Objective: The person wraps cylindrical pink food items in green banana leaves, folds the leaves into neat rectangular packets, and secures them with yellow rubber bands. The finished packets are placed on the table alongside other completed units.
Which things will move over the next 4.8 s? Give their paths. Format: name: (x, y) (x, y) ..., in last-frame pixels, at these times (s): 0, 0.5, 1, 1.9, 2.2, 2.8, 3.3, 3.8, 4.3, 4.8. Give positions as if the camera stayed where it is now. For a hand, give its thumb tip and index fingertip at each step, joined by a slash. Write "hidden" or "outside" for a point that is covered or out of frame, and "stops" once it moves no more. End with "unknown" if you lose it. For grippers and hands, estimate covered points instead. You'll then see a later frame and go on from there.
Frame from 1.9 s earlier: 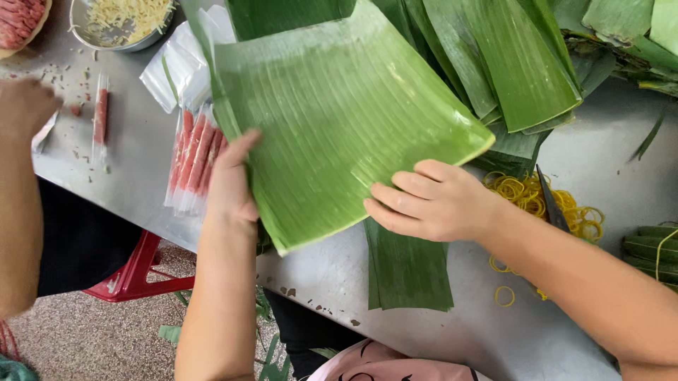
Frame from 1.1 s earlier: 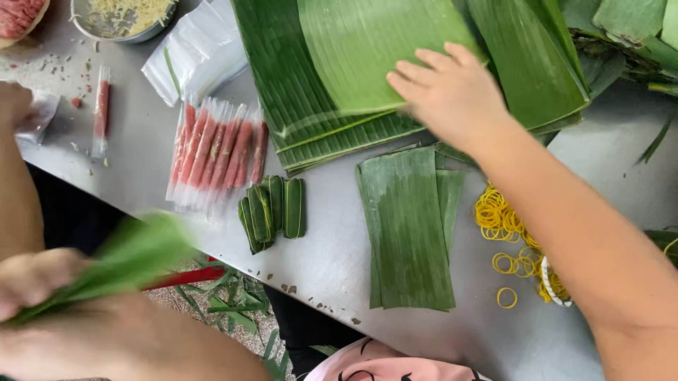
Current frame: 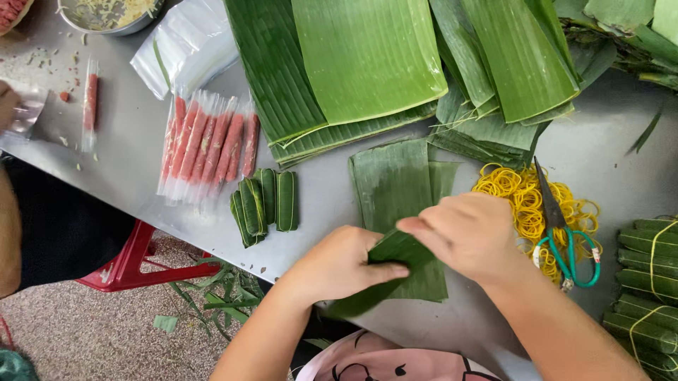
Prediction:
torn banana leaf strip: (383, 270) (394, 223) (390, 217) (390, 217) (388, 215) (389, 205) (390, 207) (391, 206) (392, 198) (383, 196)
pink sausage in plastic sleeve: (236, 148) (235, 124) (241, 128) (400, 246) (400, 246) hidden hidden hidden hidden hidden
left hand: (402, 272)/(395, 263) (261, 140)/(240, 138) (237, 126)/(222, 127) (370, 249)/(360, 256) (389, 287)/(385, 254) (396, 264)/(396, 243) (393, 249)/(390, 230) (388, 248)/(391, 234) (388, 231)/(386, 216) (393, 257)/(396, 237)
right hand: (401, 226)/(418, 222) (405, 275)/(384, 255) (389, 281)/(384, 252) (424, 248)/(439, 253) (421, 276)/(413, 245) (417, 255)/(409, 234) (409, 248)/(405, 230) (407, 258)/(403, 240) (407, 234)/(401, 215) (403, 208)/(393, 184)

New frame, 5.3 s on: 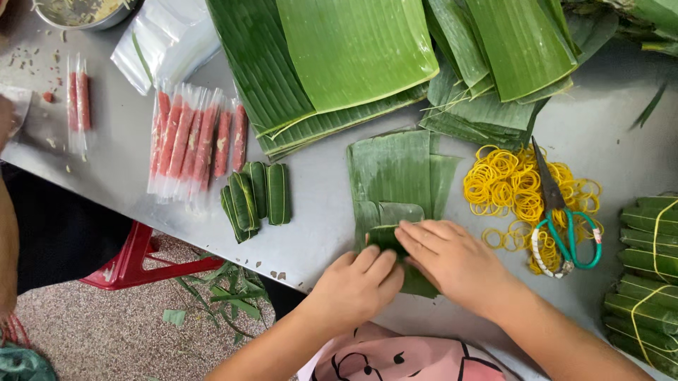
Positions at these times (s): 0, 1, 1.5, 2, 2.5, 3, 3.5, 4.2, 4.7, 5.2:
banana leaf wrapper packet: (390, 185) (389, 196) (388, 176) (386, 154) (393, 198) (408, 258) (412, 253) (429, 270) (450, 296) (465, 307)
left hand: (384, 290)/(390, 272) (388, 217)/(382, 207) (384, 200)/(382, 178) (384, 174)/(377, 137) (395, 211)/(389, 171) (405, 266)/(416, 239) (415, 290)/(406, 215) (413, 277)/(451, 256) (437, 324)/(456, 257) (460, 342)/(463, 269)
right hand: (416, 266)/(403, 233) (405, 224)/(402, 207) (402, 203)/(394, 181) (404, 171)/(396, 143) (418, 200)/(411, 164) (418, 299)/(411, 245) (419, 293)/(410, 226) (421, 286)/(417, 259) (465, 266)/(448, 255) (475, 274)/(454, 268)

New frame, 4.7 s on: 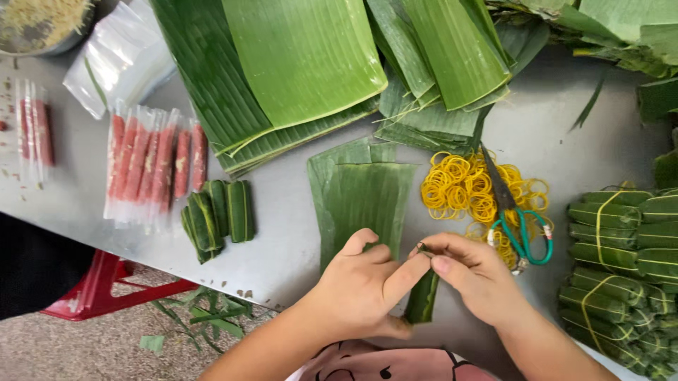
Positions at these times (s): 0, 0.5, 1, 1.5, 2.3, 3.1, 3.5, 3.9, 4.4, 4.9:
large light green banana leaf: (305, 57) (305, 57) (305, 57) (305, 57) (305, 57) (305, 57) (305, 57) (305, 57) (305, 57) (302, 33)
banana leaf wrapper packet: (423, 291) (436, 301) (388, 286) (411, 281) (382, 281) (336, 215) (377, 264) (390, 274) (285, 234) (273, 224)
yellow rubber band: hidden hidden hidden (457, 237) (415, 235) (374, 255) (379, 272) (380, 275) hidden hidden
left hand: (411, 319)/(424, 252) (434, 336)/(431, 263) (398, 331)/(375, 241) (411, 329)/(397, 235) (389, 334)/(386, 235) (343, 243)/(360, 201) (402, 303)/(360, 214) (391, 327)/(390, 227) (303, 278)/(271, 202) (225, 205)/(236, 167)
right hand: (436, 262)/(420, 252) (444, 269)/(425, 264) (472, 264)/(467, 246) (461, 248)/(463, 235) (410, 246)/(399, 242) (415, 328)/(422, 316) (412, 280)/(388, 244) (415, 265)/(394, 245) (351, 194)/(357, 189) (324, 140)/(321, 125)

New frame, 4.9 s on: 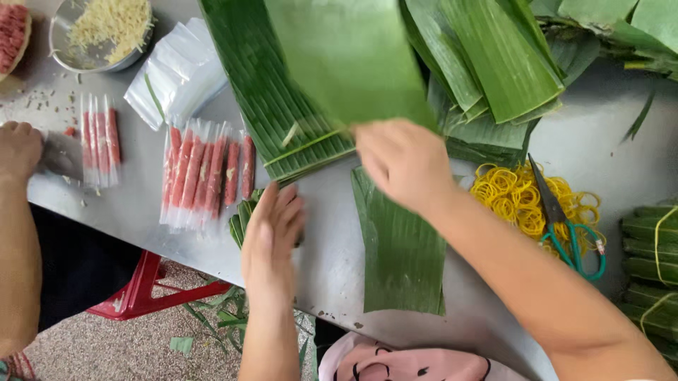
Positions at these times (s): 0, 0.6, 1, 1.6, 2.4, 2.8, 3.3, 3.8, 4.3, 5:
large light green banana leaf: (350, 53) (335, 120) (355, 71) (358, 89) stops
torn banana leaf strip: hidden hidden (118, 275) (402, 269) (442, 234) (423, 231) (420, 229) (422, 229) stops
pink sausage in plastic sleeve: (247, 165) (247, 165) (247, 165) (247, 165) (247, 165) (247, 165) (245, 152) (238, 168) (422, 270) (419, 266)
banana leaf wrapper packet: (314, 237) (300, 224) (292, 217) stops
left hand: (269, 218)/(277, 181) (307, 159)/(321, 153) (39, 259)/(56, 235) (377, 221)/(406, 223) (379, 264)/(356, 226) (336, 239)/(330, 226) (245, 167)/(231, 165) (242, 179)/(235, 174) (384, 257)/(399, 261) (406, 293)/(410, 265)
right hand: (363, 154)/(360, 140) (414, 192)/(386, 167) (387, 138)/(359, 110) (435, 243)/(412, 215) (485, 264)/(484, 246) (425, 299)/(404, 272) (422, 299)/(404, 272) (416, 309)/(407, 270) (459, 270)/(454, 290) (441, 298)/(435, 268)

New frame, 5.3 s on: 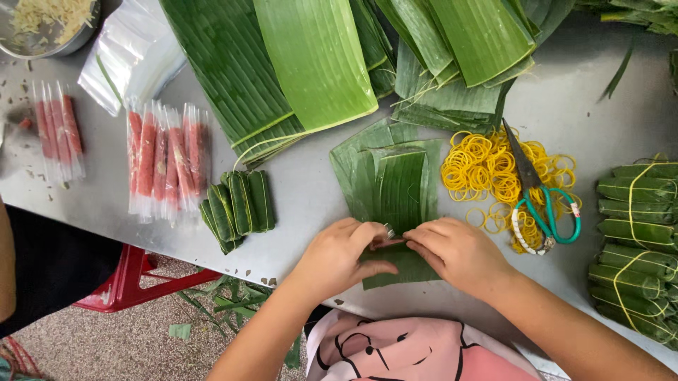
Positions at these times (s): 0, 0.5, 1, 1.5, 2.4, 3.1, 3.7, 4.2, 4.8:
torn banana leaf strip: (400, 201) (400, 194) (395, 183) (389, 194) (393, 219) (393, 221) (397, 215) (398, 212) hidden
pink sausage in plastic sleeve: (390, 242) (382, 228) (375, 214) (368, 201) hidden hidden hidden hidden hidden
banana leaf wrapper packet: (403, 269) (403, 269) (403, 269) (403, 269) (389, 185) (391, 190) (389, 189) (394, 189) (392, 196)
left hand: (389, 268)/(379, 238) (387, 239)/(381, 225) (385, 209)/(381, 195) (386, 292)/(392, 267) (370, 269)/(390, 248) (384, 286)/(395, 251) (393, 239)/(392, 209) (390, 251)/(391, 228) (389, 235)/(390, 216)
right hand: (413, 250)/(410, 235) (412, 241)/(407, 220) (403, 213)/(401, 191) (406, 220)/(398, 194) (417, 256)/(399, 231) (424, 286)/(400, 240) (405, 254)/(404, 233) (406, 250)/(402, 225) (405, 232)/(401, 204)

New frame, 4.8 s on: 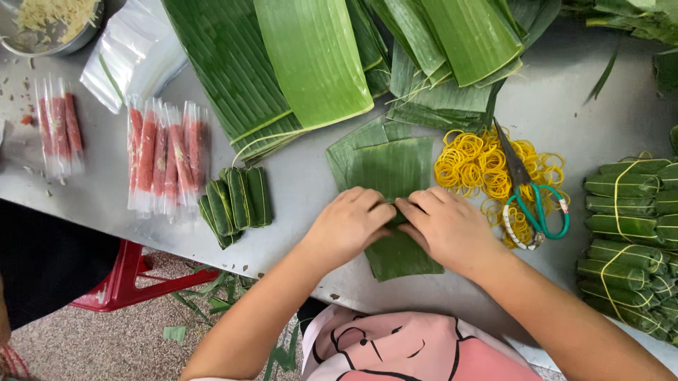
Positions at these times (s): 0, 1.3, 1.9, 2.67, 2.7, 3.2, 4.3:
banana leaf wrapper packet: (392, 190) (386, 195) (408, 247) (424, 274) (423, 274) (422, 258) (411, 247)
left hand: (389, 232)/(389, 213) (391, 205)/(389, 171) (410, 235)/(412, 209) (402, 272)/(420, 227) (400, 272)/(423, 231) (415, 287)/(418, 215) (417, 289)/(393, 204)
right hand: (404, 229)/(400, 201) (413, 197)/(406, 157) (417, 284)/(408, 217) (410, 276)/(402, 251) (410, 273)/(403, 254) (428, 276)/(423, 237) (495, 214)/(497, 207)

